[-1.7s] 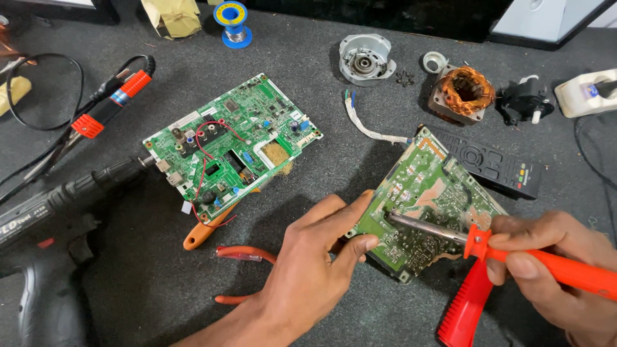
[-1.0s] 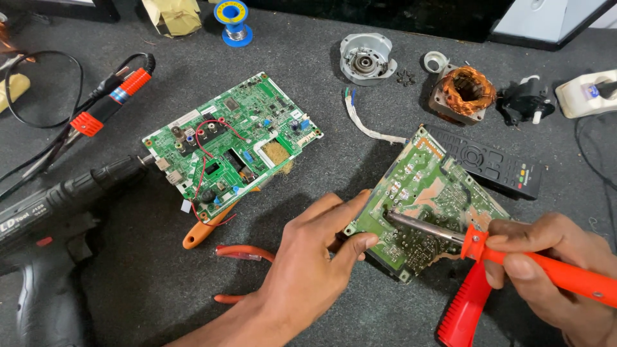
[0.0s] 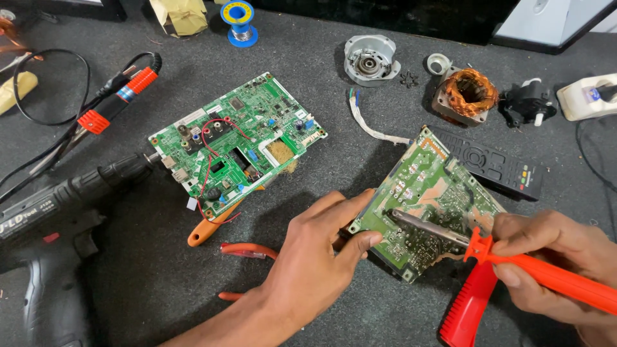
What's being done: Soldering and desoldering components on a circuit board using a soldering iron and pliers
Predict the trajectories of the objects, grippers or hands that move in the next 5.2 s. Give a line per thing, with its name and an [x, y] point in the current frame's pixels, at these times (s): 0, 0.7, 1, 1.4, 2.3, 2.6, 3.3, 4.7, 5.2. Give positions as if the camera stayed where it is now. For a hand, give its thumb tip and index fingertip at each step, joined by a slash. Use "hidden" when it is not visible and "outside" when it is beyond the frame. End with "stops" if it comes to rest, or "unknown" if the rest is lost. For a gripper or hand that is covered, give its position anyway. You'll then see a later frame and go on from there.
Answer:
orange-handled soldering iron: [502, 255] [504, 251] [502, 249] [503, 248] [512, 241] stops
right hand: [502, 272]/[502, 255] [506, 269]/[499, 248] [503, 264]/[502, 238] [507, 259]/[506, 235] [526, 252]/[517, 227] [525, 252]/[519, 227] [525, 254]/[523, 231] [526, 254]/[523, 233] [526, 259]/[517, 235]

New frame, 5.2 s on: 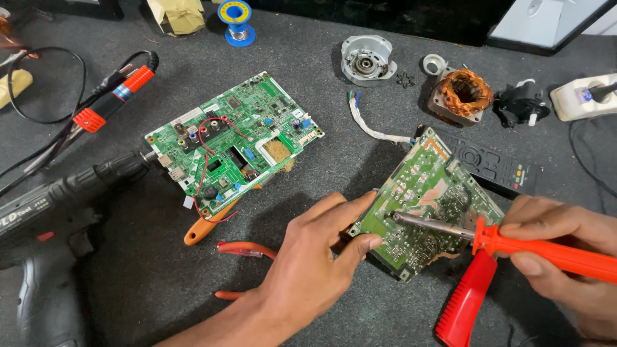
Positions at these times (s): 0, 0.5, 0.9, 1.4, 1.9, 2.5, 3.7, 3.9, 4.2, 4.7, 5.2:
orange-handled soldering iron: [507, 244] [505, 232] [505, 234] [502, 234] [500, 232] [508, 219] [506, 236] [506, 237] [506, 228] [507, 229] [508, 219]
right hand: [520, 257]/[511, 234] [528, 238]/[506, 220] [515, 242]/[504, 221] [505, 238]/[501, 222] [506, 243]/[500, 222] [524, 229]/[507, 207] [518, 254]/[504, 228] [518, 255]/[501, 224] [518, 230]/[507, 211] [519, 231]/[507, 213] [521, 225]/[515, 204]

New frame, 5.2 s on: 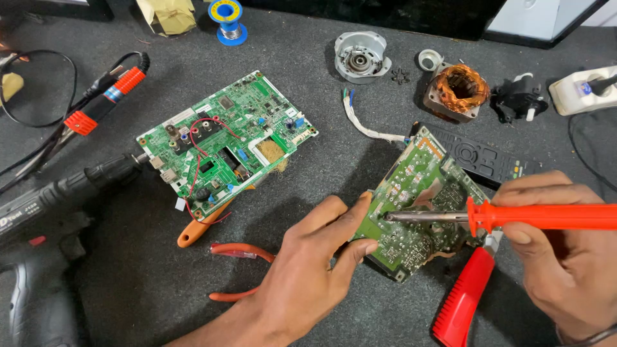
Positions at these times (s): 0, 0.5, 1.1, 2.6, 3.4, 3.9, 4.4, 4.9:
orange-handled soldering iron: [501, 217] [501, 223] [502, 216] [499, 230] [491, 258] [499, 226] [501, 231] [492, 243]
right hand: [514, 223]/[509, 202] [513, 229]/[518, 208] [513, 221]/[513, 196] [521, 239]/[526, 224] [508, 280]/[511, 260] [523, 236]/[529, 212] [524, 235]/[515, 229] [504, 255]/[513, 242]

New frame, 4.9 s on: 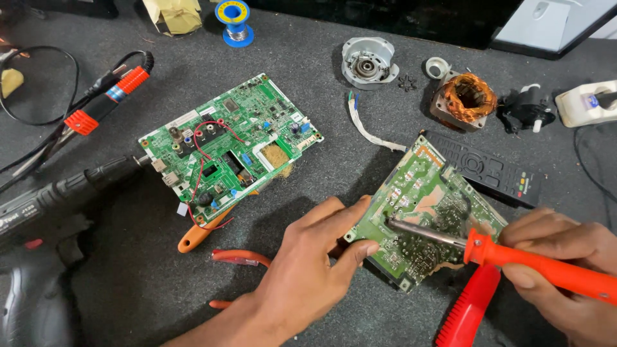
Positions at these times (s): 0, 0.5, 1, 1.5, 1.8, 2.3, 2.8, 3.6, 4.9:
orange-handled soldering iron: [500, 255] [503, 259] [509, 262] [506, 264] [507, 266] [513, 265] [514, 264] [509, 252] [508, 266]
left hand: [373, 246]/[373, 200] [375, 248]/[375, 201] [378, 250]/[377, 203] [377, 250]/[377, 201] [379, 250]/[378, 201] [383, 258]/[382, 208] stops
right hand: [513, 269]/[522, 255] [510, 269]/[506, 268] [523, 278]/[526, 260] [518, 283]/[517, 262] [519, 286]/[523, 260] [536, 286]/[541, 258] [536, 283]/[542, 256] [520, 262]/[522, 267] [504, 275]/[534, 292]

